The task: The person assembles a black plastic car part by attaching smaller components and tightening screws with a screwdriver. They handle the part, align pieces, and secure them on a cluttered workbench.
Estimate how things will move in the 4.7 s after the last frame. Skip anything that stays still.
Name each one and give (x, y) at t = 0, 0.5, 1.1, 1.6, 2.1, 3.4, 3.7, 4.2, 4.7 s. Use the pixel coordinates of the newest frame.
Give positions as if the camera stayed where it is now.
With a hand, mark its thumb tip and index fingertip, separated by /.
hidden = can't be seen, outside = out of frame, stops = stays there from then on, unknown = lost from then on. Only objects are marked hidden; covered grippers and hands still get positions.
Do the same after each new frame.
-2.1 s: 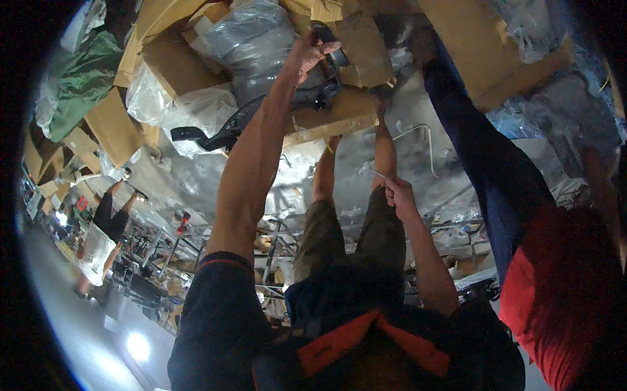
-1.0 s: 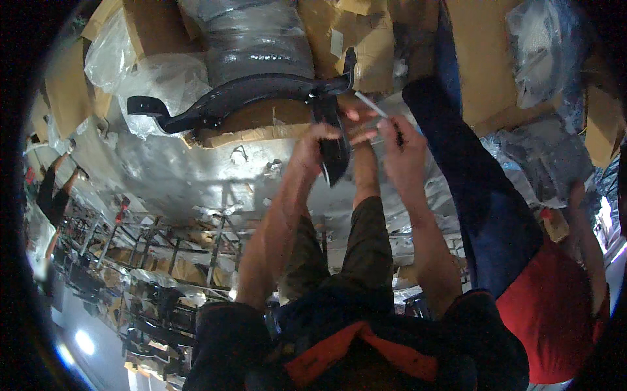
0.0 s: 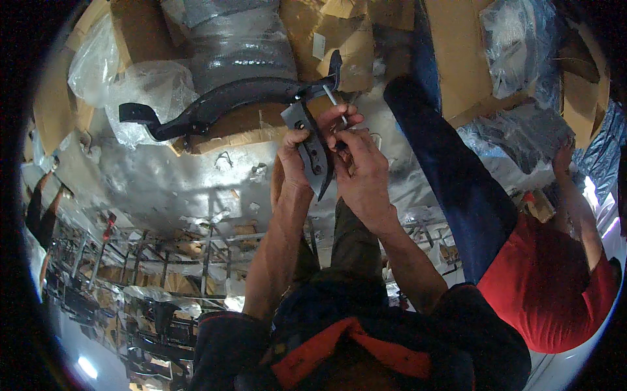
small black plastic bracket: (310, 149) (324, 151) (369, 121) (355, 44) (348, 39) (345, 55) (354, 48) (356, 49) (350, 49)
silver hex key: (334, 103) hidden hidden (281, 78) hidden (338, 53) (336, 51) (333, 40) (376, 73)
left hand: (299, 134)/(344, 109) (314, 121)/(337, 113) (315, 107)/(329, 105) (288, 87)/(282, 72) (312, 58)/(311, 61) (337, 63)/(336, 64) (335, 61)/(334, 63) (327, 50)/(332, 62) (325, 62)/(333, 63)
right hand: (339, 154)/(341, 132) (337, 148)/(336, 134) (365, 124)/(358, 103) (347, 42)/(346, 37) (333, 46)/(333, 44) (354, 52)/(345, 41) (352, 42)/(334, 41) (327, 16)/(323, 17) (351, 61)/(346, 43)

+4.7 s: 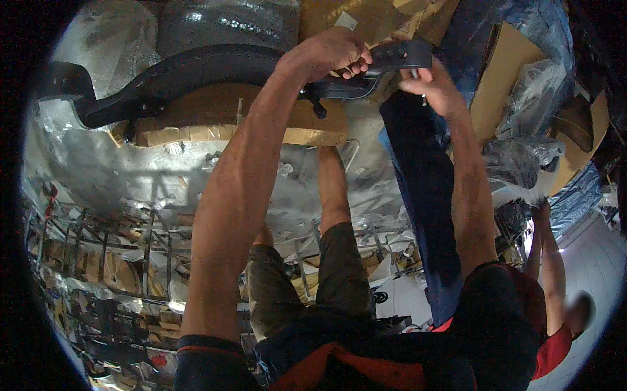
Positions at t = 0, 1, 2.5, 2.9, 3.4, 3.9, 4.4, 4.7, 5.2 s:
left hand: (361, 58)/(369, 64) (369, 61)/(367, 54) (372, 53)/(368, 51) (375, 53)/(367, 54) (375, 56)/(370, 53) (366, 56)/(364, 53) (362, 57)/(355, 59) (369, 54)/(363, 55) (349, 50)/(350, 49)
right hand: (400, 73)/(397, 45) (370, 68)/(377, 63) (382, 68)/(383, 56) (381, 70)/(383, 56) (380, 68)/(383, 51) (396, 63)/(373, 49) (387, 62)/(370, 52) (382, 68)/(375, 52) (377, 69)/(372, 56)

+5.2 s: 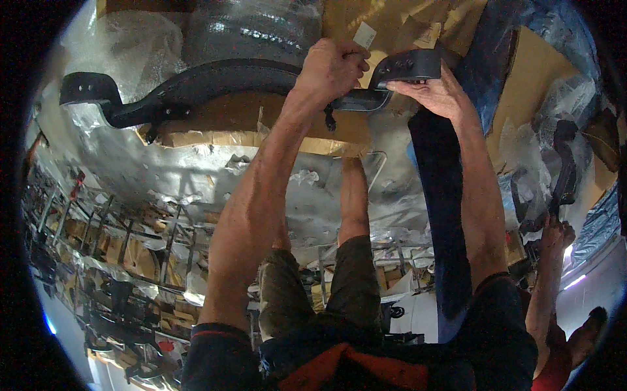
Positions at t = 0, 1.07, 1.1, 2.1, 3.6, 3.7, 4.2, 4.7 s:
silver hex key: hidden hidden hidden hidden hidden hidden (461, 94) (419, 12)
left hand: (363, 61)/(366, 60) (363, 68)/(358, 70) (364, 67)/(358, 68) (371, 68)/(367, 65) (372, 72)/(371, 68) (372, 72)/(371, 68) (374, 72)/(371, 68) (377, 70)/(377, 67)
right hand: (391, 80)/(387, 67) (390, 86)/(385, 73) (390, 85)/(387, 72) (388, 86)/(389, 63) (389, 88)/(390, 66) (389, 91)/(388, 69) (449, 58)/(441, 55) outside

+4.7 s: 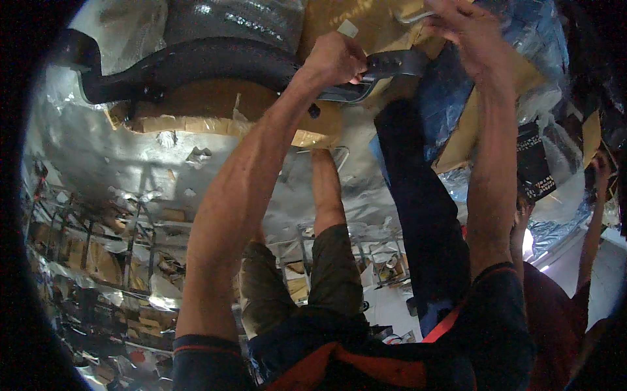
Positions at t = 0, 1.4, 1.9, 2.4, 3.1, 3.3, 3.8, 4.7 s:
large curved black plastic frame: (223, 59) (220, 34) (226, 34) (214, 42) stops
small black plastic bracket: (395, 65) (374, 18) (372, 15) (367, 31) (352, 37) stops
silver hex key: (413, 18) outside hidden hidden hidden hidden hidden hidden
left hand: (361, 65)/(360, 63) (352, 24)/(351, 16) (352, 26)/(349, 19) (339, 47)/(340, 39) (342, 34)/(338, 32) (343, 33)/(339, 33) (337, 37)/(335, 33) (346, 33)/(345, 28)
right hand: outside/(432, 7) outside outside/(376, 1) (372, 27)/(370, 16) (364, 22)/(360, 17) (365, 20)/(366, 18) (359, 26)/(364, 19) (365, 30)/(364, 22)

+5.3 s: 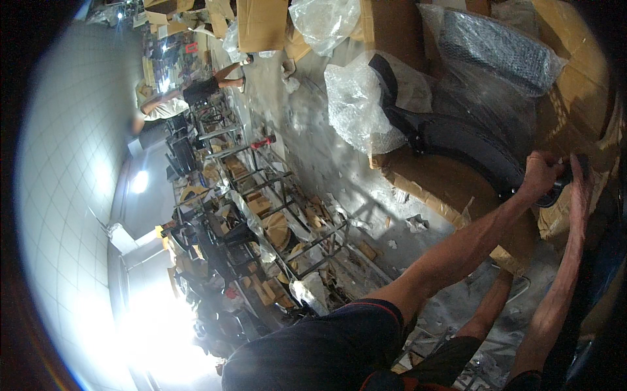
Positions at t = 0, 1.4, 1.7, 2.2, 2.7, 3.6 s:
large curved black plastic frame: (465, 142) (461, 146) (430, 161) (387, 159) (402, 167) (406, 173)
small black plastic bracket: (565, 172) (558, 180) (541, 240) (465, 261) (495, 245) (493, 246)
left hand: (559, 169)/(556, 168) (497, 150)/(488, 155) (477, 179)/(468, 176) (444, 187)/(438, 184) (470, 264)/(498, 268) (493, 221)/(501, 216)
right hand: (574, 159)/(580, 154) (543, 185)/(554, 175) (528, 235)/(547, 222) (448, 259)/(491, 241) (468, 251)/(519, 227) (486, 238)/(497, 239)

